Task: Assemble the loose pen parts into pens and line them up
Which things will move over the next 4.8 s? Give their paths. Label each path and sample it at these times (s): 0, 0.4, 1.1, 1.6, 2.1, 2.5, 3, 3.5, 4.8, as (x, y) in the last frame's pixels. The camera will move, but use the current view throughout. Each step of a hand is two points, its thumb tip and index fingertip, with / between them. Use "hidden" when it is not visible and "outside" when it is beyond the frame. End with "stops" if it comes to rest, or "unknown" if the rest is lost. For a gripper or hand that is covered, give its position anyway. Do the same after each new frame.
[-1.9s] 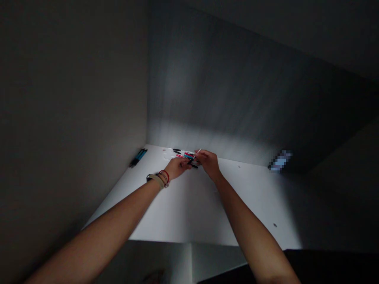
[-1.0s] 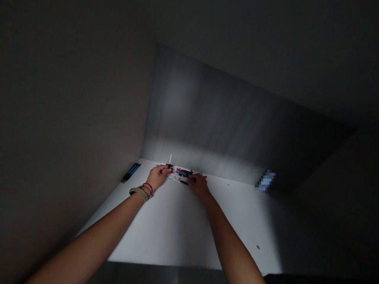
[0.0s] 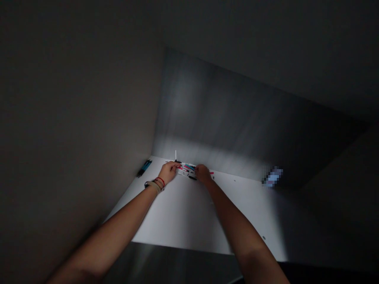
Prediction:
thin white ink refill: (176, 157) (180, 158) (181, 160) (179, 161) (178, 159) (179, 159) (182, 161) (187, 163) (182, 160)
left hand: (176, 166)/(181, 166) (185, 168)/(186, 169) (186, 170)/(184, 175) (184, 170)/(183, 174) (183, 168)/(183, 172) (183, 168)/(182, 172) (185, 171)/(184, 174) (188, 176)/(188, 176) (187, 171)/(184, 174)

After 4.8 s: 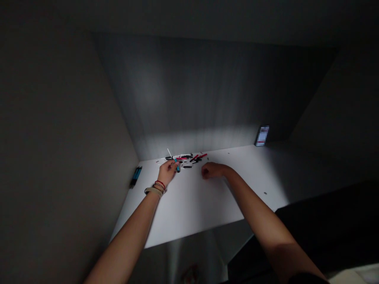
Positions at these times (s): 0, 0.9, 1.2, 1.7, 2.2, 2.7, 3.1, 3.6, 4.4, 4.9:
teal and black pen barrel: (178, 166) (183, 167) (183, 167) (181, 167) (181, 167) (185, 166) (188, 167) (178, 166) (183, 171) (183, 170)
thin white ink refill: (171, 155) (180, 156) (179, 156) (175, 156) (175, 156) (182, 157) (187, 157) hidden hidden hidden
left hand: (179, 163)/(179, 166) (186, 168)/(185, 169) (186, 168)/(185, 168) (184, 166)/(183, 167) (183, 168)/(183, 166) (188, 171)/(189, 169) (190, 172)/(192, 171) (182, 167)/(182, 165) (186, 172)/(188, 170) (186, 171)/(188, 169)
right hand: (205, 179)/(204, 178) (185, 163)/(182, 165) (188, 160)/(185, 158) (206, 166)/(206, 166) (206, 168)/(205, 168) (189, 162)/(188, 163) (186, 161)/(187, 165) (192, 164)/(192, 164) (189, 170)/(188, 169) (188, 170)/(189, 169)

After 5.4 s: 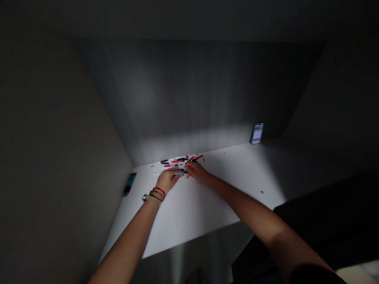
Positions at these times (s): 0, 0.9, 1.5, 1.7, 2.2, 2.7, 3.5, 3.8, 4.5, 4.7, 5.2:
teal and black pen barrel: (181, 174) (179, 174) (177, 174) (176, 174) (177, 174) (177, 174) (178, 174) (178, 174) (178, 174) (177, 172) (161, 165)
left hand: (182, 175)/(185, 173) (183, 175)/(185, 173) (182, 174)/(183, 171) (182, 174)/(184, 171) (182, 174)/(183, 172) (182, 174)/(184, 172) (183, 175)/(184, 173) (183, 175)/(184, 173) (183, 174)/(183, 173) (180, 171)/(181, 171) (161, 161)/(160, 163)
right hand: (183, 168)/(186, 172) (184, 172)/(186, 174) (185, 172)/(187, 169) (185, 170)/(189, 173) (186, 172)/(186, 169) (185, 168)/(190, 174) (185, 170)/(189, 172) (185, 168)/(190, 173) (186, 170)/(189, 173) (187, 165)/(190, 170) (201, 153)/(199, 156)

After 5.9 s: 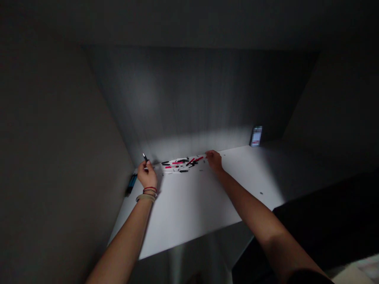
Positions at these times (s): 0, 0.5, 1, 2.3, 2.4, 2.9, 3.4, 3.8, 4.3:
teal and black pen barrel: (147, 163) (182, 175) (184, 176) (183, 177) (183, 177) (151, 163) (161, 170) (162, 171) (171, 175)
left hand: (149, 162)/(149, 162) (185, 176)/(185, 175) (185, 178)/(185, 178) (186, 178)/(186, 178) (186, 178)/(186, 178) (155, 162)/(155, 159) (165, 173)/(162, 174) (164, 173)/(163, 173) (173, 176)/(174, 176)
right hand: (208, 152)/(205, 155) (206, 160)/(203, 160) (201, 161)/(196, 158) (191, 166)/(188, 165) (192, 166)/(188, 165) (194, 163)/(190, 163) (191, 165)/(189, 164) (190, 167)/(187, 166) (182, 171)/(181, 173)

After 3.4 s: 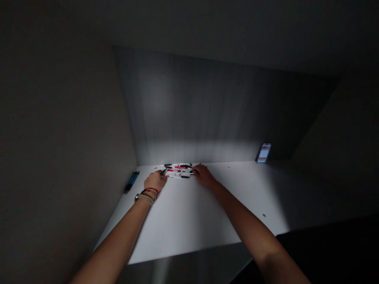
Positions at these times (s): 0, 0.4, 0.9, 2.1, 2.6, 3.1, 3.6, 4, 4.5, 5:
teal and black pen barrel: (163, 173) (164, 174) (173, 180) (173, 177) (165, 174) (169, 169) (169, 170) (171, 170) (175, 170) (175, 169)
left hand: (167, 176)/(163, 176) (166, 175)/(164, 176) (175, 181)/(175, 180) (177, 181)/(177, 180) (168, 164)/(172, 169) (169, 164)/(172, 166) (169, 166)/(171, 169) (171, 167)/(172, 170) (175, 169)/(173, 169) (175, 170)/(173, 168)
right hand: (194, 172)/(191, 171) (192, 173)/(189, 172) (184, 177)/(182, 179) (176, 182)/(178, 182) (180, 183)/(179, 184) (178, 176)/(180, 176) (181, 175)/(182, 174) (182, 174)/(184, 173) (184, 171)/(184, 172) (185, 169)/(185, 176)

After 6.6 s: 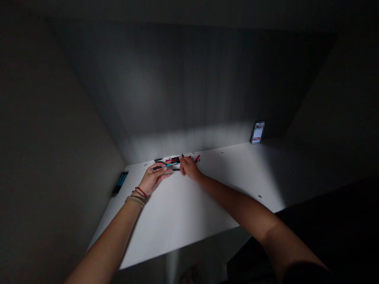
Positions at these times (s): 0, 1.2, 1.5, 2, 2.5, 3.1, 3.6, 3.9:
teal and black pen barrel: (167, 166) (170, 168) (168, 171) (130, 171) (126, 180) stops
left hand: (167, 169)/(165, 166) (170, 170)/(170, 167) (172, 172)/(174, 170) (135, 172)/(137, 167) (135, 182)/(139, 176) (163, 171)/(168, 165) (164, 168)/(169, 163) (165, 167)/(167, 165)
right hand: (179, 155)/(180, 168) (176, 163)/(177, 169) (177, 163)/(180, 170) (174, 173)/(179, 177) (176, 173)/(180, 176) stops

